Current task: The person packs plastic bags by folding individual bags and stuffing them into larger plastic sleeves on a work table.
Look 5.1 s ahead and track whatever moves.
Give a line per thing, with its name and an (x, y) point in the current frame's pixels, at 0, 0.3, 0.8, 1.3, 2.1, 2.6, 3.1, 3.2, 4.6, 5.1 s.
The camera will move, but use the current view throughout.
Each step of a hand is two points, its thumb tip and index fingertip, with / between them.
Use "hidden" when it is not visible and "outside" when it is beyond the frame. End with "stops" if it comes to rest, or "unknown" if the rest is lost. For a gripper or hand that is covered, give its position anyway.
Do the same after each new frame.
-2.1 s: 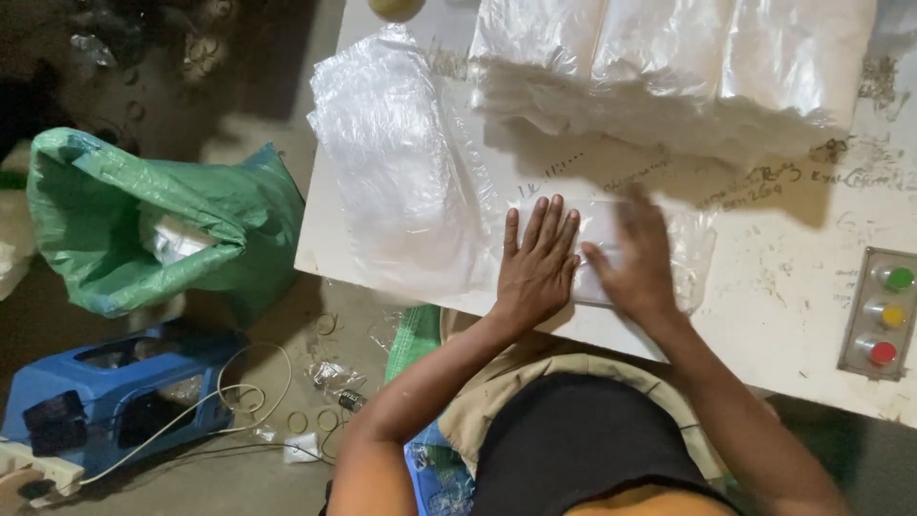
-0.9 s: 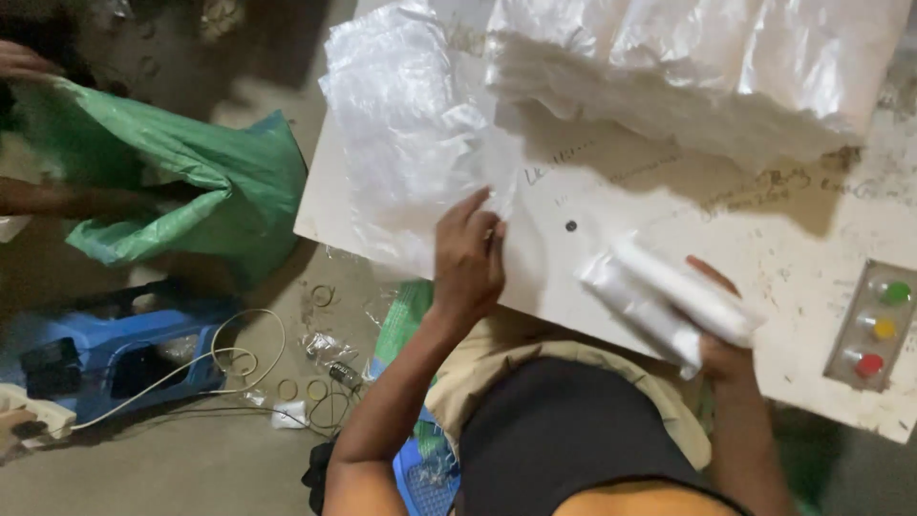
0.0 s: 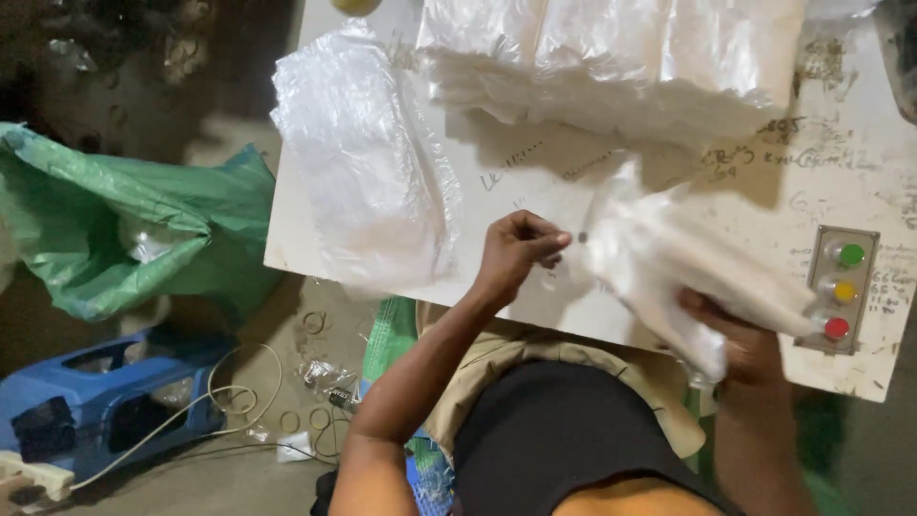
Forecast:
folded bundle of clear plastic bags: (688, 280) (648, 264) (625, 233) (619, 189) (602, 222) (587, 293) (584, 308) (584, 308) (570, 219) (616, 245)
clear plastic sleeve: (587, 251) (589, 221) (618, 210) (629, 212) (623, 218) (593, 257) (585, 300) (585, 300) (571, 218) (616, 245)
left hand: (556, 240)/(548, 238) (559, 258)/(553, 267) (614, 245)/(615, 237) (683, 354)/(679, 349) (527, 253)/(525, 191) (572, 279)/(561, 256) (591, 276)/(581, 247) (590, 282)/(578, 251) (600, 246)/(598, 245) (633, 262)/(627, 261)
right hand: (686, 302)/(686, 259) (688, 307)/(662, 265) (620, 247)/(649, 227) (613, 236)/(613, 221) (509, 258)/(518, 186) (596, 270)/(585, 245) (609, 261)/(611, 244) (605, 270)/(604, 238) unknown

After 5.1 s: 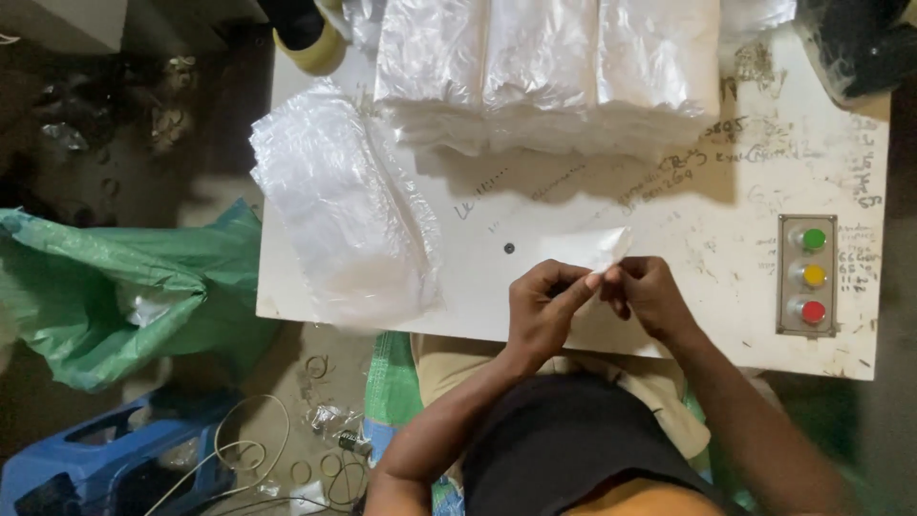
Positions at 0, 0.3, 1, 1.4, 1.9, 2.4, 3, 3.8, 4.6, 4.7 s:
folded bundle of clear plastic bags: (587, 258) (625, 293) (662, 28) (664, 48) stops
clear plastic sleeve: (587, 258) (625, 293) (662, 28) (664, 48) stops
bundle of clear plastic bags: hidden hidden hidden hidden hidden hidden hidden hidden (287, 41) (285, 83)
bundle of clear plastic bags: hidden hidden hidden hidden hidden hidden hidden hidden (796, 35) (800, 73)
left hand: (597, 275)/(593, 274) (620, 374)/(618, 328) (547, 277)/(541, 259) (425, 212)/(409, 186) (308, 3)/(366, 48) (344, 18)/(360, 14) (351, 17)/(362, 19) outside (310, 59)/(279, 62) (311, 112)/(285, 120)
right hand: (599, 266)/(604, 290) (668, 291)/(637, 308) (606, 46)/outside outside (759, 115)/(745, 131) (838, 110)/(874, 104) (884, 35)/outside outside (751, 140)/(781, 84) (753, 202)/(762, 125)

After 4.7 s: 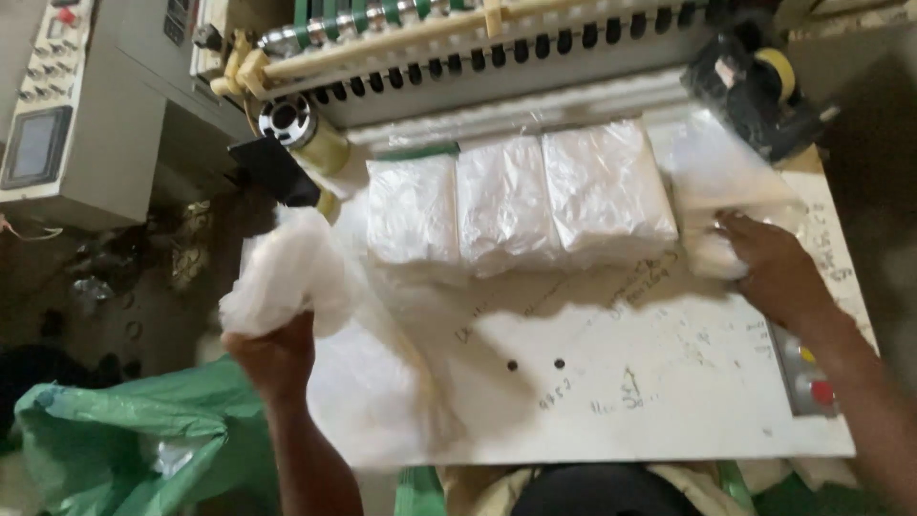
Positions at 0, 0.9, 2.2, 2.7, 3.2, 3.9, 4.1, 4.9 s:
bundle of clear plastic bags: (287, 272) (568, 307) (549, 391) (599, 381) (648, 396) (589, 391) (595, 376) (537, 368)
bundle of clear plastic bags: (728, 193) (702, 297) stops
clear plastic sleeve: hidden hidden (350, 365) (375, 394) (572, 378) (574, 388) (553, 371) (534, 376)
left hand: (310, 292)/(289, 301) (567, 376)/(546, 355) (534, 400)/(518, 374) (420, 405)/(420, 407) (506, 369)/(554, 365) (555, 387)/(546, 394) (540, 382)/(541, 365) (610, 437)/(611, 426)
right hand: (729, 290)/(715, 224) (588, 340)/(585, 309) (542, 430)/(538, 390) (607, 392)/(600, 355) (669, 430)/(653, 391) (593, 405)/(585, 378) (597, 407)/(583, 381) (591, 386)/(585, 403)

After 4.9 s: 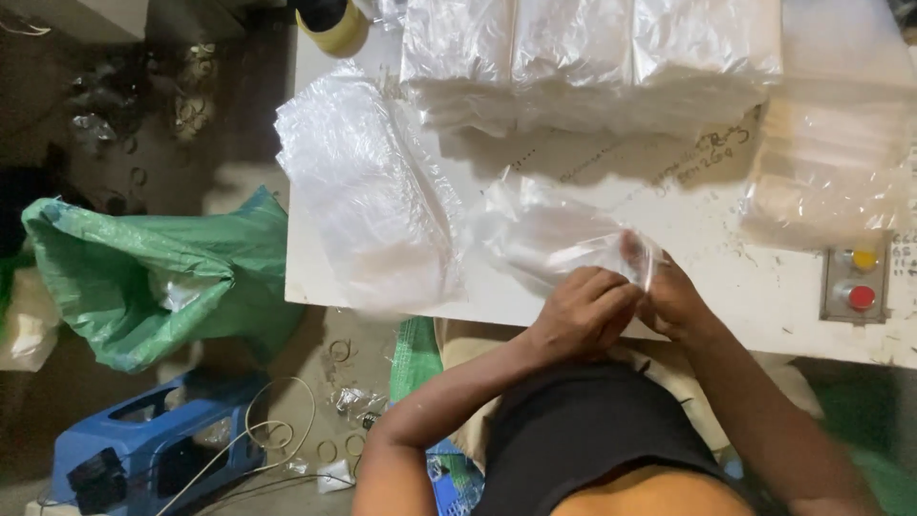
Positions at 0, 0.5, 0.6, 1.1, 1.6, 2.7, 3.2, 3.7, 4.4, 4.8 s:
bundle of clear plastic bags: (566, 241) (529, 246) (528, 249) (553, 232) (545, 236) (536, 232) (536, 232) (536, 232) (551, 236) (546, 240)
bundle of clear plastic bags: (834, 136) (834, 136) (834, 136) (834, 136) (842, 134) (675, 400) (579, 371) (517, 249) (529, 231) (534, 230)
clear plastic sleeve: (566, 241) (555, 254) (559, 256) (580, 230) (569, 240) (566, 237) (566, 237) (566, 237) (552, 241) (548, 249)
left hand: (639, 303)/(641, 295) (554, 269)/(563, 237) (537, 244)/(544, 204) (533, 233)/(526, 191) (503, 252)/(485, 223) (599, 353)/(594, 384) (537, 299)/(595, 342) (498, 244)/(481, 222) (529, 230)/(500, 187) (527, 231)/(467, 185)
right hand: (625, 259)/(610, 280) (548, 269)/(549, 262) (554, 273)/(550, 249) (501, 237)/(488, 196) (812, 137)/(809, 116) (682, 394)/(611, 343) (644, 419)/(590, 331) (567, 269)/(572, 243) (568, 231)/(620, 176) (541, 251)/(555, 228)

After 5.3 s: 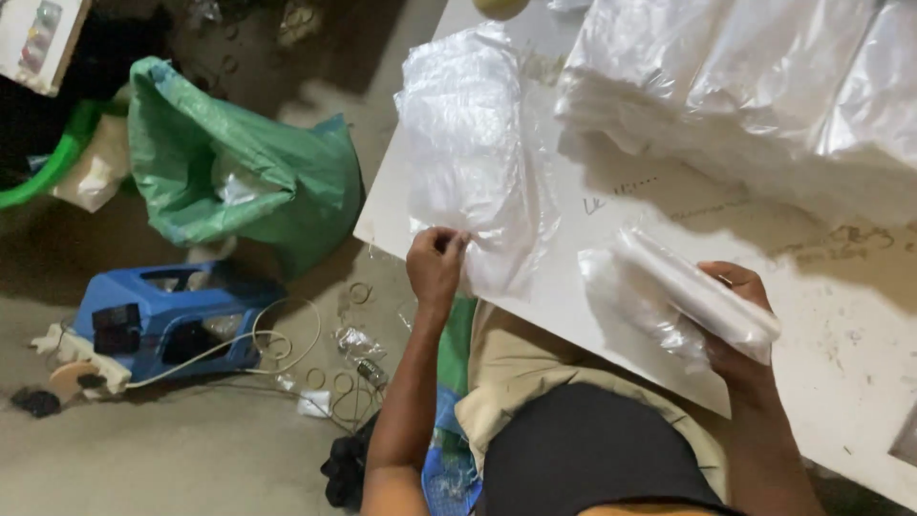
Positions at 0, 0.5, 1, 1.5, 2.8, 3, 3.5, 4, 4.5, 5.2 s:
bundle of clear plastic bags: (666, 304) outside (765, 351) (766, 332) (649, 272) (680, 292) (726, 271) (678, 339) (675, 362) (691, 260)
bundle of clear plastic bags: (688, 294) outside (771, 349) (780, 328) (650, 272) (681, 292) (729, 270) (681, 338) (677, 362) (699, 259)
clear plastic sleeve: (648, 308) outside (764, 360) (764, 338) hidden hidden hidden hidden hidden hidden
clear plastic sleeve: (480, 193) (671, 293) (720, 299) (722, 281) (683, 293) (708, 301) (758, 278) (696, 302) (682, 359) (706, 259)
left hand: (471, 236)/(457, 234) (674, 257)/(711, 279) (673, 265)/(664, 277) (662, 293)/(651, 312) (771, 430)/(776, 414) (693, 377)/(699, 306) (685, 288)/(699, 251) (654, 307)/(655, 293) (691, 328)/(671, 310) (665, 291)/(659, 277)
right hand: (685, 334)/(703, 272) outside (763, 389)/(784, 331) (741, 345)/(759, 316) (731, 305)/(740, 278) (759, 308)/(760, 280) (615, 266)/(655, 206) (679, 321)/(669, 305) (702, 333)/(708, 329) outside

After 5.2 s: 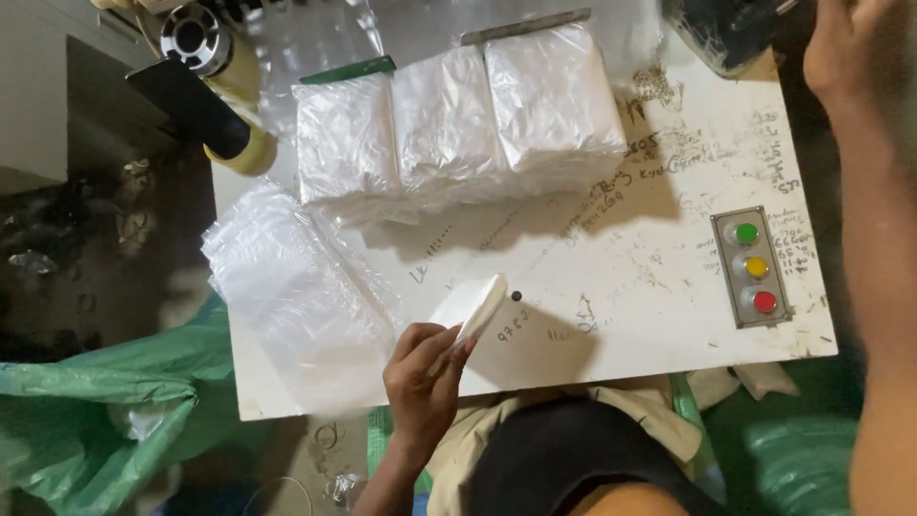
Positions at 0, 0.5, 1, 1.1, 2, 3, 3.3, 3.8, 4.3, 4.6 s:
bundle of clear plastic bags: (470, 308) (477, 306) (479, 299) (482, 302) (547, 345) (545, 96) stops
bundle of clear plastic bags: (470, 308) (477, 306) (479, 299) (482, 302) (547, 345) (545, 96) stops
clear plastic sleeve: (470, 308) (477, 306) (479, 299) (482, 302) (547, 345) (545, 96) stops
left hand: (471, 341)/(465, 329) (480, 332)/(470, 324) (492, 326)/(481, 319) (506, 325)/(491, 312) (570, 415)/(566, 390) (241, 156)/(278, 184) (240, 98)/(284, 90) (276, 135)/(297, 136) (215, 130)/(287, 150) (214, 112)/(278, 122)
right hand: outside (746, 1)/(761, 5) (786, 31)/(793, 39) (771, 51)/(775, 54) (615, 308)/(553, 328) (657, 141)/(651, 126) (640, 148)/(642, 138) (641, 155)/(644, 141) (685, 71)/(701, 85) outside/(674, 26)

